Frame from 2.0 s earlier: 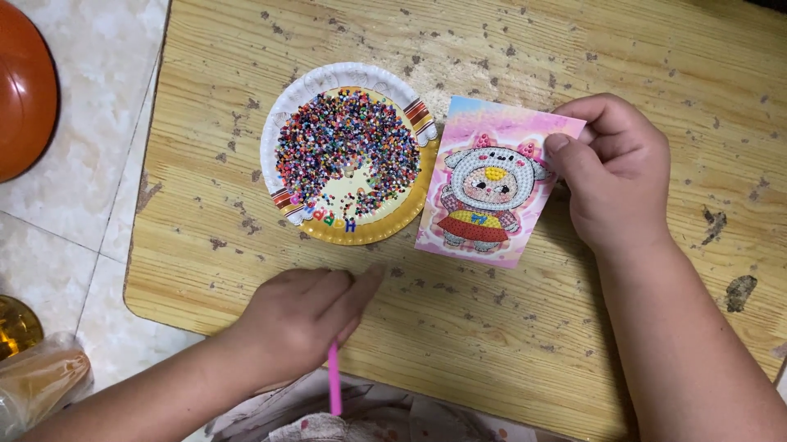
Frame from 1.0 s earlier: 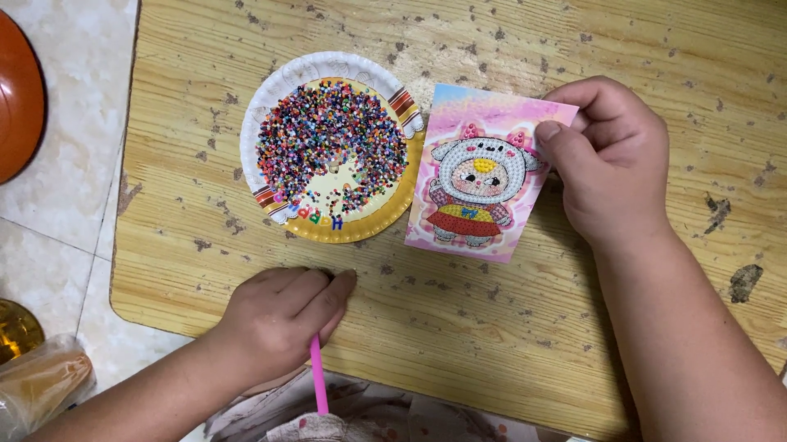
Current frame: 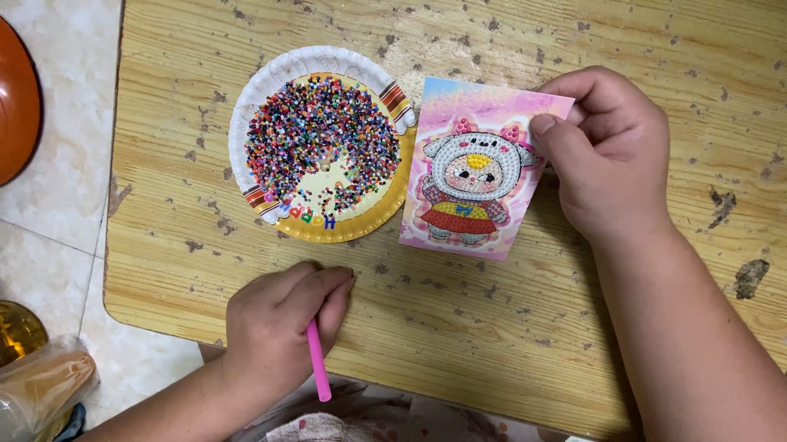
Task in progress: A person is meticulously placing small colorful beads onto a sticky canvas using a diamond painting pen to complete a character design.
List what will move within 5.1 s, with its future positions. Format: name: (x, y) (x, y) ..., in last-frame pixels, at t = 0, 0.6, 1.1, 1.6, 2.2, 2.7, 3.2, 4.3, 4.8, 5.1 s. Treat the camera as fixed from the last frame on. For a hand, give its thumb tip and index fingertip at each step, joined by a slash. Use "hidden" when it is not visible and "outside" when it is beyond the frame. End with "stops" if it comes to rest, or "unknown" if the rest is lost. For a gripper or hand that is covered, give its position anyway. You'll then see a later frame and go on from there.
pink cartoon diamond painting card: (480, 168) (479, 168) (478, 170) (479, 171) (482, 178) (482, 176) (492, 154) stops
pink diamond painting pen: (316, 350) (319, 347) (359, 324) (365, 322) (261, 259) (396, 276) (387, 296) (387, 296) (373, 326) (385, 324)
paper plate of colorful beads: (323, 145) (323, 145) (323, 145) (323, 145) (321, 120) (323, 119) (302, 96) (306, 104) stops
left hand: (347, 277)/(347, 275) (348, 275)/(348, 275) (328, 291)/(340, 289) (342, 284)/(339, 289) (316, 245)/(330, 233) (363, 275)/(360, 261) (368, 227)/(365, 244) (365, 231)/(373, 241) (376, 232)/(368, 237) (358, 236)/(360, 243)
right hand: (539, 118)/(540, 104) (538, 120)/(539, 105) (539, 120)/(540, 105) (539, 122)/(539, 107) (541, 121)/(539, 105) (539, 121)/(536, 108) (554, 100)/(555, 85) (548, 98)/(539, 78) (548, 99)/(536, 88) (550, 100)/(539, 93)

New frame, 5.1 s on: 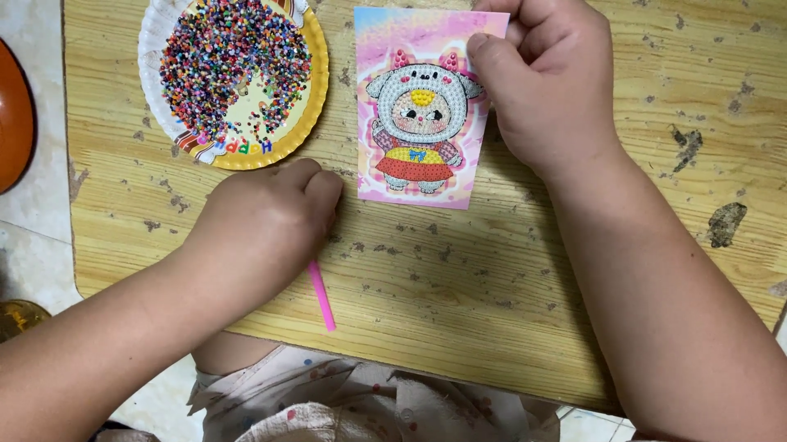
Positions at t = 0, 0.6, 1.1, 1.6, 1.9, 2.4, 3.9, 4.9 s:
pink cartoon diamond painting card: (425, 107) (424, 107) (420, 105) (422, 107) (424, 107) (420, 107) (582, 83) hidden
pink diamond painting pen: (318, 286) (588, 232) stops
left hand: (306, 206)/(306, 212) (312, 198)/(317, 203) (342, 225)/(343, 217) (346, 237)/(351, 224) (362, 233)/(352, 231) (327, 228)/(340, 212) (229, 222)/(210, 209) unknown
right hand: (480, 42)/(464, 34) (478, 43)/(460, 25) (475, 40)/(465, 44) (477, 40)/(488, 61) (479, 41)/(474, 51) (474, 39)/(467, 46) (693, 11)/(706, 4) unknown

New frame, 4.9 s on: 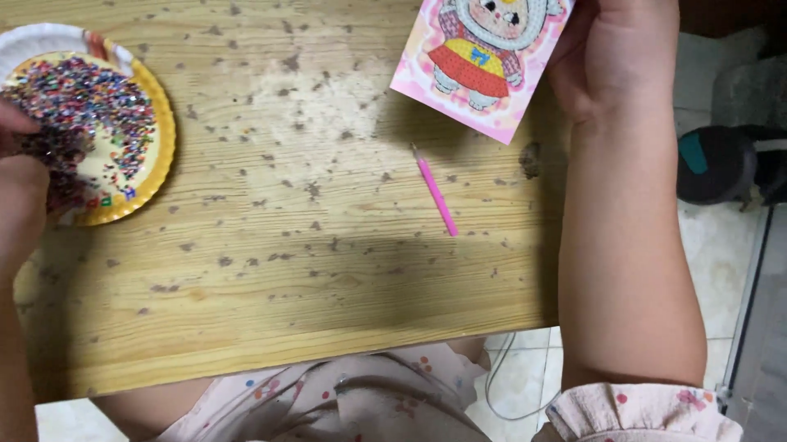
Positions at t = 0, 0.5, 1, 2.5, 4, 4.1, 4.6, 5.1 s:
pink cartoon diamond painting card: hidden hidden (571, 74) (397, 47) (300, 214) stops

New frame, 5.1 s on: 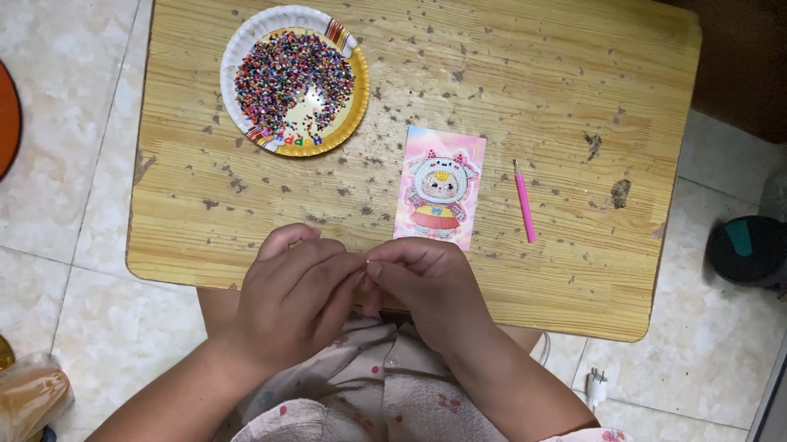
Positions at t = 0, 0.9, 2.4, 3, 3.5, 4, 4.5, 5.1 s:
left hand: (352, 272)/(362, 258) (342, 294)/(350, 274) (323, 261)/(326, 242) (292, 241)/(289, 222) (332, 244)/(332, 215) (395, 118)/(413, 77) (404, 127)/(421, 102) (397, 132)/(422, 101)
right hand: (369, 265)/(363, 273) (352, 273)/(346, 279) (336, 253)/(323, 250) (329, 246)/(323, 245) (496, 243)/(489, 240) (608, 247)/(623, 219) (581, 223)/(598, 192) (579, 217)/(606, 188)

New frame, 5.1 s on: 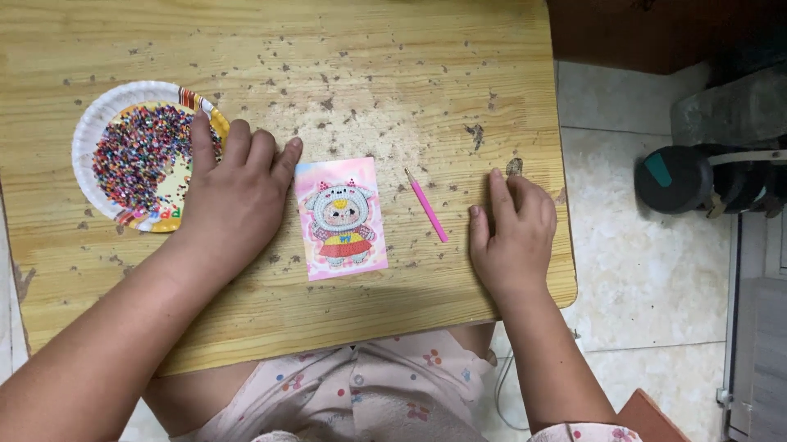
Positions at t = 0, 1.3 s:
left hand: (276, 175)/(293, 138) (256, 185)/(257, 155)
right hand: (477, 206)/(492, 174) (409, 153)/(408, 155)

